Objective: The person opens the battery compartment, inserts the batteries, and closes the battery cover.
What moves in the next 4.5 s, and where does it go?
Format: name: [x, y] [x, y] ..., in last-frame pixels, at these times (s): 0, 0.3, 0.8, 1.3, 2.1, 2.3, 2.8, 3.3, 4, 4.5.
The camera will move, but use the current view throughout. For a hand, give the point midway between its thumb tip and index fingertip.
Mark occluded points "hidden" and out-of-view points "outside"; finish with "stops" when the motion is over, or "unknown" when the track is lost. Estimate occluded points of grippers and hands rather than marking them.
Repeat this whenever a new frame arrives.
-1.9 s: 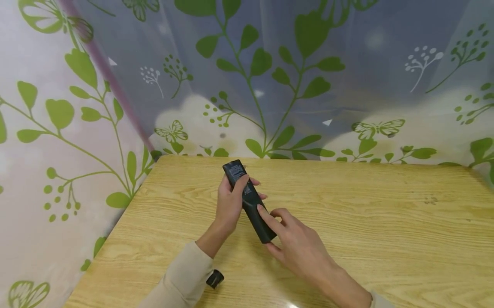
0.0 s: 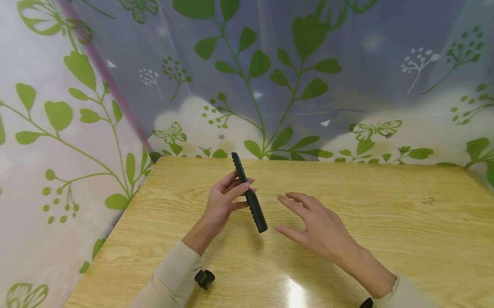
black remote control: [249, 193] [248, 193] [256, 196] [268, 197] [283, 198] [287, 203] [289, 213] [290, 218] stops
left hand: [247, 176] [246, 175] [254, 178] [265, 180] [269, 182] [273, 188] [277, 197] [279, 202] stops
right hand: [277, 209] [297, 196] [307, 195] [282, 205] [290, 203] [294, 208] [295, 217] [294, 220] stops

